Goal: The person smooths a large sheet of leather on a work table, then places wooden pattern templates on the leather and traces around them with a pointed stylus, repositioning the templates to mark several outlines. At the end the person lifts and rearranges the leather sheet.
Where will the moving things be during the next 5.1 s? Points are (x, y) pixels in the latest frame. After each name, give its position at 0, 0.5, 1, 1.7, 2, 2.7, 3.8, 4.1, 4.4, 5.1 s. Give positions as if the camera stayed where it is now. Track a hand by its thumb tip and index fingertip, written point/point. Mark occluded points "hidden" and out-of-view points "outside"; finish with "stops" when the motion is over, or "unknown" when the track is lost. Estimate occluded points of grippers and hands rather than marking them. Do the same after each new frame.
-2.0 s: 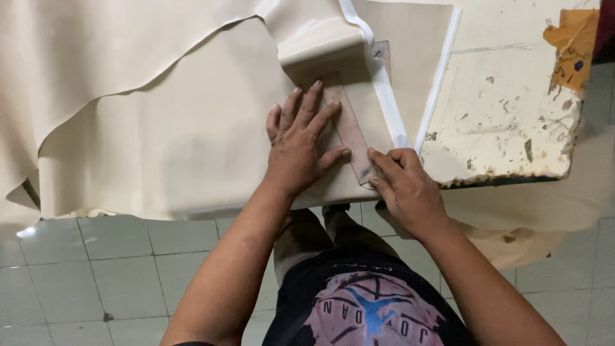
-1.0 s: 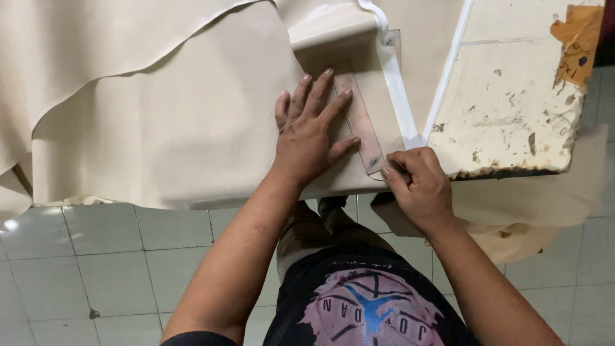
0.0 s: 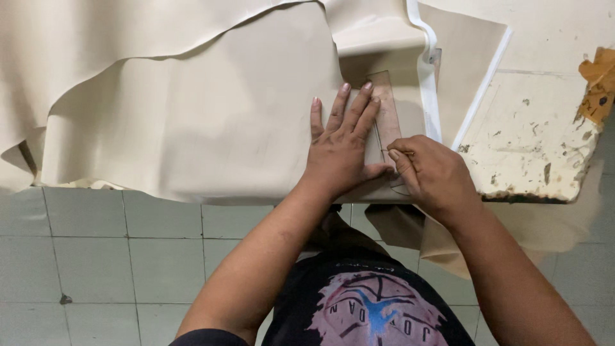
pinkish rectangular pattern template: (388, 128) (390, 129) (389, 129) (392, 131) (392, 131) (386, 130) (453, 141) (371, 87) (402, 42) (390, 59)
thin brass pointed stylus: (396, 152) (416, 147) (397, 111) (394, 74) (412, 71) hidden hidden (406, 124) (430, 76) hidden
large cream leather sheet: (216, 77) (216, 77) (216, 77) (216, 77) (216, 77) (216, 77) (209, 73) (195, 68) stops
left hand: (388, 175)/(375, 98) (388, 175)/(379, 110) (391, 172)/(387, 131) (392, 177)/(386, 137) (390, 177)/(386, 141) (359, 131)/(344, 97) (377, 163)/(362, 149) (357, 151)/(357, 124) (345, 149)/(347, 116) (343, 156)/(344, 125)
right hand: (391, 156)/(395, 151) (403, 146)/(404, 144) (386, 111)/(389, 107) (391, 73)/(394, 71) (406, 69)/(412, 70) (379, 173)/(408, 141) (449, 177)/(443, 174) (381, 122)/(388, 110) (399, 75)/(404, 74) (398, 98)/(403, 93)

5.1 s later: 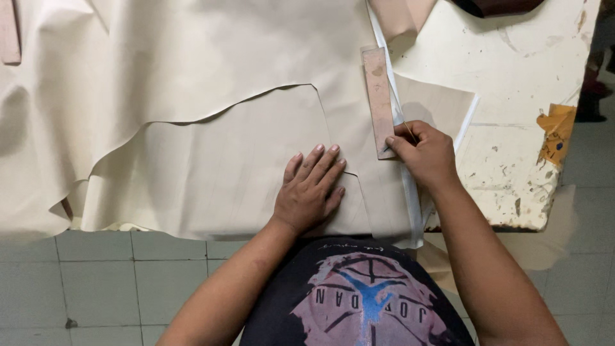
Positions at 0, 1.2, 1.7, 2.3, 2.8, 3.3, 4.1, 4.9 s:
pinkish rectangular pattern template: (380, 103) (371, 118) (371, 116) (373, 115) (371, 116) (370, 118) (375, 112) (380, 103)
left hand: (341, 187)/(341, 160) (345, 119)/(344, 88) (352, 119)/(353, 87) (374, 146)/(357, 84) (371, 146)/(363, 99) (372, 163)/(368, 120) (395, 171)/(391, 155) (396, 169)/(392, 140)
right hand: (388, 137)/(392, 132) (386, 152)/(392, 150) (385, 150)/(391, 147) (383, 152)/(389, 124) (383, 153)/(387, 123) (382, 154)/(384, 125) (381, 135)/(382, 132) (377, 127)/(375, 119)

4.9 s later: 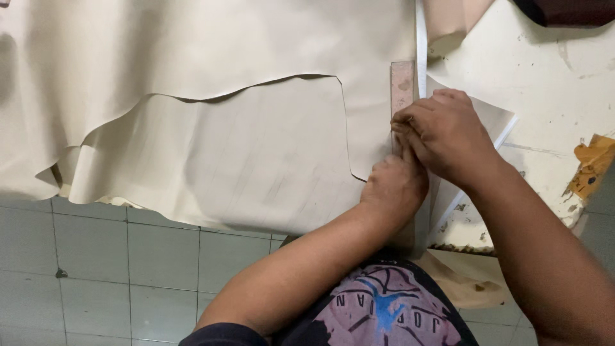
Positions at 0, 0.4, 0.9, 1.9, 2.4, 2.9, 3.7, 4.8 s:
pinkish rectangular pattern template: (403, 101) (405, 117) (406, 116) (403, 120) (402, 118) (402, 111) (460, 97) (457, 125)
thin brass pointed stylus: hidden (405, 70) (427, 57) (430, 186) (411, 189) (407, 133) hidden hidden
left hand: (408, 174)/(408, 142) (397, 148)/(404, 118) (389, 149)/(401, 99) (391, 161)/(399, 97) (391, 137)/(400, 101) (398, 109)/(404, 99) (351, 131)/(350, 88) (346, 160)/(345, 122)
right hand: (397, 129)/(396, 120) (388, 66)/(392, 64) (409, 50)/(416, 49) (425, 188)/(423, 182) (405, 188)/(404, 183) (402, 132)/(404, 130) (444, 155)/(451, 156) (456, 173)/(468, 174)

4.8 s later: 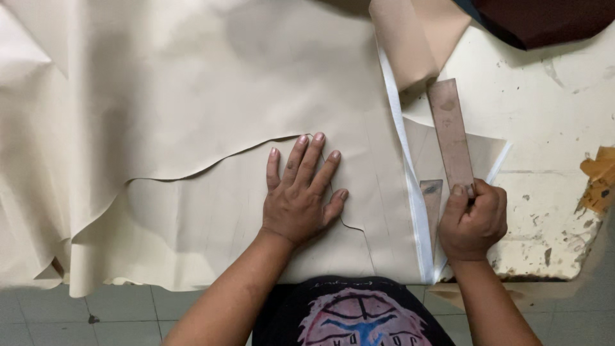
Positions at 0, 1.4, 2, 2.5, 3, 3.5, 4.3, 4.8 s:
pinkish rectangular pattern template: (453, 137) (362, 145) (357, 151) stops
left hand: (342, 194)/(334, 155) (352, 178)/(354, 146) (356, 192)/(347, 150) (356, 192)/(347, 150) (358, 194)/(348, 153) (358, 194)/(349, 153) (347, 178)/(350, 149) (343, 175)/(348, 146)
right hand: (459, 188)/(471, 187) (376, 190)/(388, 171) (391, 194)/(391, 171) (399, 190)/(393, 175) (376, 203)/(378, 177) (378, 202)/(379, 176) (416, 164)/(412, 150) (415, 163)/(412, 148)

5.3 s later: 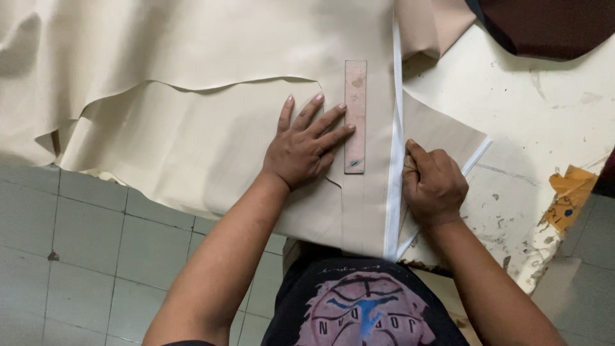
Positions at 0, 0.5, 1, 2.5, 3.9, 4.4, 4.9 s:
left hand: (331, 154)/(351, 129) (330, 152)/(352, 128) (345, 160)/(350, 129) (347, 161)/(351, 129) (330, 149)/(337, 107) (329, 141)/(334, 111) (334, 147)/(339, 113)
right hand: (412, 159)/(410, 145) (411, 157)/(410, 145) (411, 157)/(411, 145) (410, 159)/(410, 146) (410, 158)/(411, 147) (407, 159)/(411, 147) (362, 167)/(363, 145)

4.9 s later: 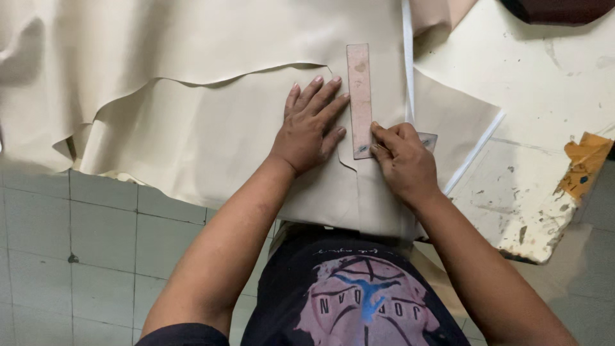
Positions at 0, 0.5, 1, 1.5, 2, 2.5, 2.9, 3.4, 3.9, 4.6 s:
pinkish rectangular pattern template: (360, 101) (353, 111) (353, 112) (355, 124) (352, 119) (352, 131) (351, 135) (352, 123) (351, 115) (352, 114)
left hand: (343, 131)/(346, 96) (343, 146)/(341, 100) (344, 147)/(342, 101) (347, 160)/(349, 122) (343, 155)/(343, 121) (344, 165)/(352, 134) (346, 169)/(350, 140) (343, 160)/(352, 127) (349, 159)/(353, 121) (348, 159)/(352, 121)
right hand: (372, 149)/(372, 128) (372, 157)/(364, 137) (372, 159)/(365, 140) (368, 175)/(369, 150) (363, 172)/(362, 144) (364, 185)/(363, 158) (365, 190)/(363, 162) (371, 175)/(369, 152) (410, 174)/(397, 173) (392, 180)/(387, 172)

